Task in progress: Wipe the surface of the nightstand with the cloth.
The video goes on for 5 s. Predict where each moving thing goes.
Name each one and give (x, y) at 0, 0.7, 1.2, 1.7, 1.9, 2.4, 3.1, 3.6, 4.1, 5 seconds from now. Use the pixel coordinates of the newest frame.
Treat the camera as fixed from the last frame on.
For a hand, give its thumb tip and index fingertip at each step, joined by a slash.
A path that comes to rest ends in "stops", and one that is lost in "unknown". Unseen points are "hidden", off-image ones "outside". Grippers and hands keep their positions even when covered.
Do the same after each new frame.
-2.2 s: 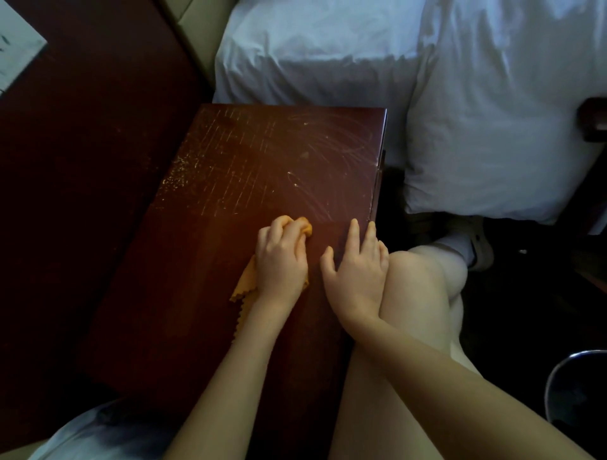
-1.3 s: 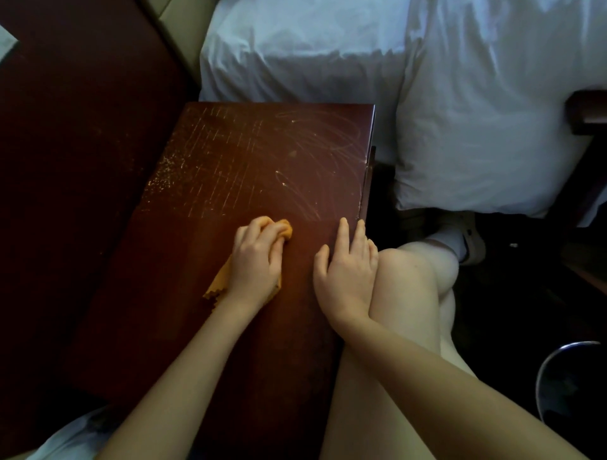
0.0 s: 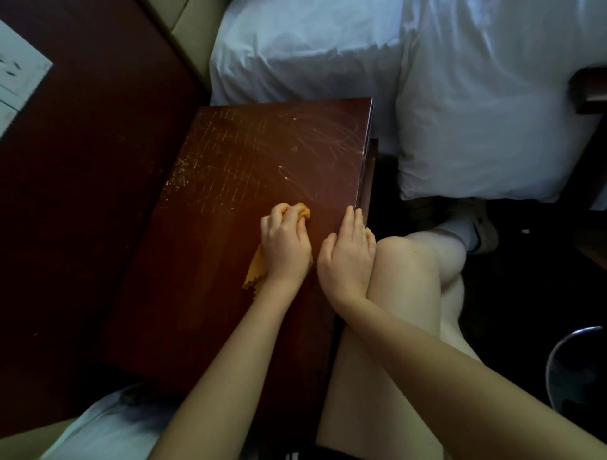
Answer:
orange cleaning cloth: (271, 253) (289, 245) (300, 264) (311, 242) (279, 272) (193, 263) (197, 255) (203, 257) (223, 264) (196, 248)
left hand: (298, 219)/(300, 206) (316, 215)/(318, 202) (344, 248)/(353, 235) (349, 224)/(356, 211) (312, 251)/(320, 236) (204, 228)/(208, 218) (210, 222)/(213, 211) (226, 230)/(231, 219) (252, 238)/(259, 224) (215, 217)/(219, 207)
right hand: (335, 231)/(354, 202) (358, 237)/(376, 207) (364, 244)/(375, 215) (370, 246)/(384, 212) (361, 246)/(372, 213) (323, 231)/(348, 200) stops

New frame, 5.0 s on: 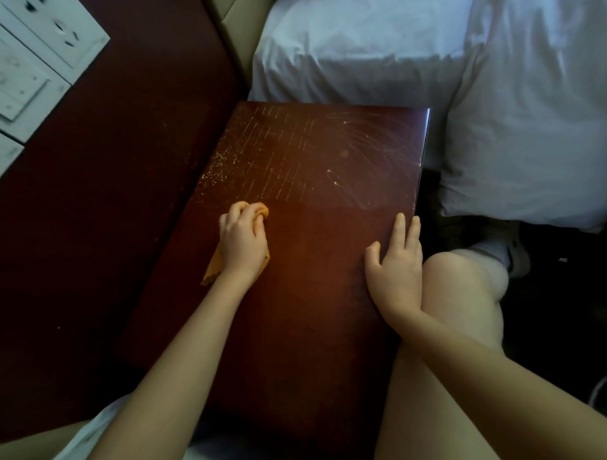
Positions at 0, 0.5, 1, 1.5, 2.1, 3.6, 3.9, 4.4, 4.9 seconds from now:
orange cleaning cloth: (233, 248) (223, 268) (228, 264) (234, 260) (229, 257) (235, 250) (262, 247) (245, 245) (229, 278)
left hand: (256, 216)/(260, 207) (247, 238)/(251, 226) (253, 235)/(258, 222) (258, 233)/(265, 221) (251, 229)/(257, 217) (253, 215)/(256, 205) (286, 216)/(291, 205) (263, 210)/(266, 200) (253, 246)/(258, 232)

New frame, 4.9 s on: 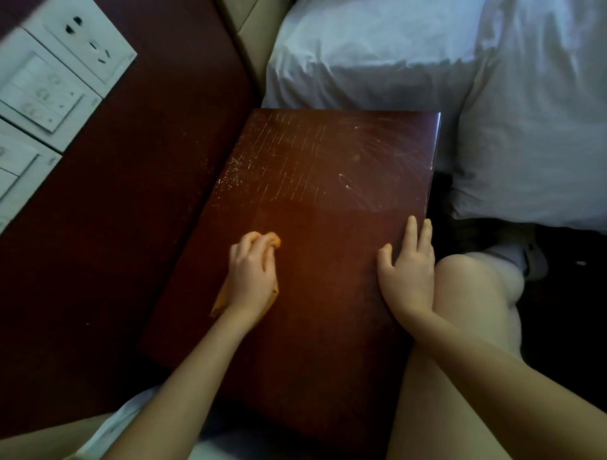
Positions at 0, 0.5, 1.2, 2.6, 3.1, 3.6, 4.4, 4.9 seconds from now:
orange cleaning cloth: (245, 279) (235, 254) (239, 259) (223, 271) (224, 247) (218, 249) (215, 250) (200, 256)
left hand: (268, 248)/(272, 234) (257, 226)/(262, 215) (262, 233)/(268, 221) (240, 238)/(244, 226) (244, 218)/(248, 207) (224, 214)/(227, 206) (224, 214)/(228, 208) (195, 217)/(198, 212)
right hand: (386, 242)/(413, 213) (387, 241)/(413, 213) (386, 242)/(413, 213) (386, 242)/(413, 213) (387, 241)/(411, 210) (386, 242)/(397, 210) (379, 248)/(382, 215) (368, 261)/(359, 232)

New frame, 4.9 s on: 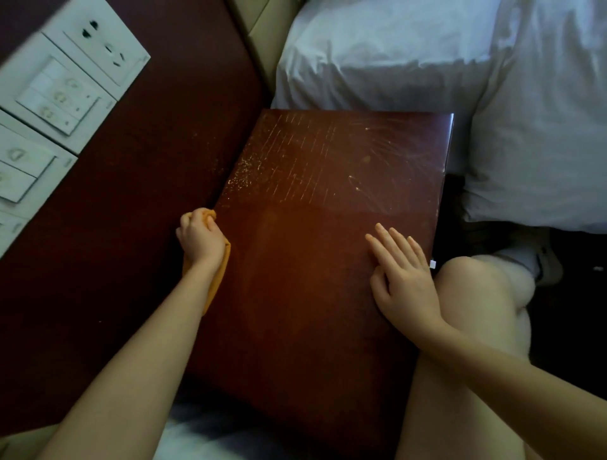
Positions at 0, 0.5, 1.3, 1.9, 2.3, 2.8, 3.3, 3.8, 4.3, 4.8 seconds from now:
orange cleaning cloth: (210, 256) (205, 257) (208, 233) (207, 234) (212, 241) (221, 240) (226, 232) (222, 242) (223, 242) (236, 232)
left hand: (205, 218)/(208, 212) (208, 219)/(213, 212) (215, 200)/(219, 194) (212, 201)/(218, 196) (225, 212)/(231, 204) (237, 212)/(244, 204) (230, 199)/(235, 193) (223, 203)/(226, 196) (241, 213)/(247, 204) (250, 201)/(255, 194)

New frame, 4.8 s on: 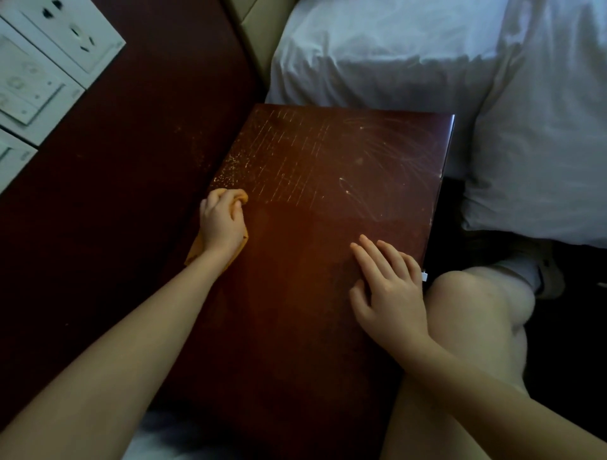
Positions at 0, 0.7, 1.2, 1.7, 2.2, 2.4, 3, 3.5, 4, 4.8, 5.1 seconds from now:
orange cleaning cloth: (219, 233) (235, 234) (236, 241) (240, 264) (273, 244) (283, 268) (315, 268) (360, 314) (397, 405) (359, 429) outside
left hand: (234, 201)/(241, 194) (255, 203)/(263, 196) (236, 202)/(243, 196) (260, 233)/(266, 223) (298, 214)/(303, 205) (312, 245)/(320, 232) (349, 240)/(353, 227) (347, 254)/(345, 247) (396, 323)/(406, 283) (375, 382)/(391, 337) (359, 382)/(371, 335)
right hand: (359, 276)/(354, 245) (363, 276)/(361, 243) (363, 276)/(363, 244) (372, 285)/(370, 247) (379, 297)/(380, 258) (393, 302)/(394, 265) (416, 328)/(414, 286) (344, 375)/(354, 345) (393, 327)/(386, 353) (384, 394)/(350, 335) (366, 394)/(352, 401)

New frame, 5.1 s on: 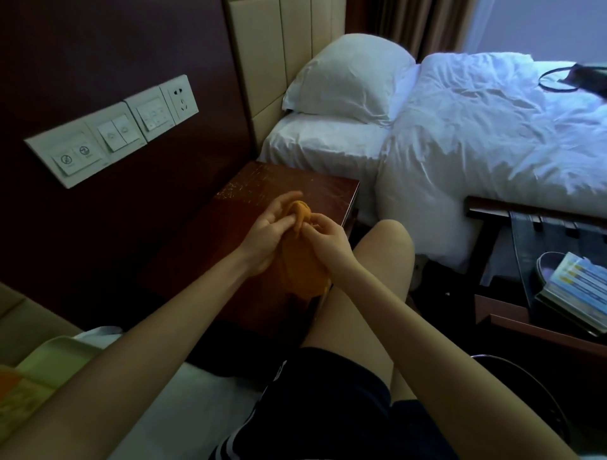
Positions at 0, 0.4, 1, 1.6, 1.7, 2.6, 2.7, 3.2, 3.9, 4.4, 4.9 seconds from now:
orange cleaning cloth: (301, 254) (286, 258) (292, 246) (279, 253) (280, 250) (289, 254) (285, 255) (301, 255) (297, 254) (309, 237) (305, 235)
left hand: (298, 213)/(303, 195) (288, 212)/(292, 205) (293, 215)/(290, 211) (296, 221)/(296, 216) (299, 219)/(299, 214) (320, 234)/(323, 229) (313, 233)/(316, 227) (324, 234)/(328, 227) (325, 240)/(330, 235) (340, 232)/(344, 230) (337, 224)/(341, 221)
right hand: (300, 222)/(295, 220) (285, 228)/(281, 220) (326, 236)/(322, 224) (318, 241)/(316, 230) (317, 241)/(317, 229) (324, 236)/(324, 229) (323, 236)/(323, 229) (350, 241)/(349, 223) (350, 246)/(353, 225) (359, 254)/(360, 236) (352, 250)/(354, 231)

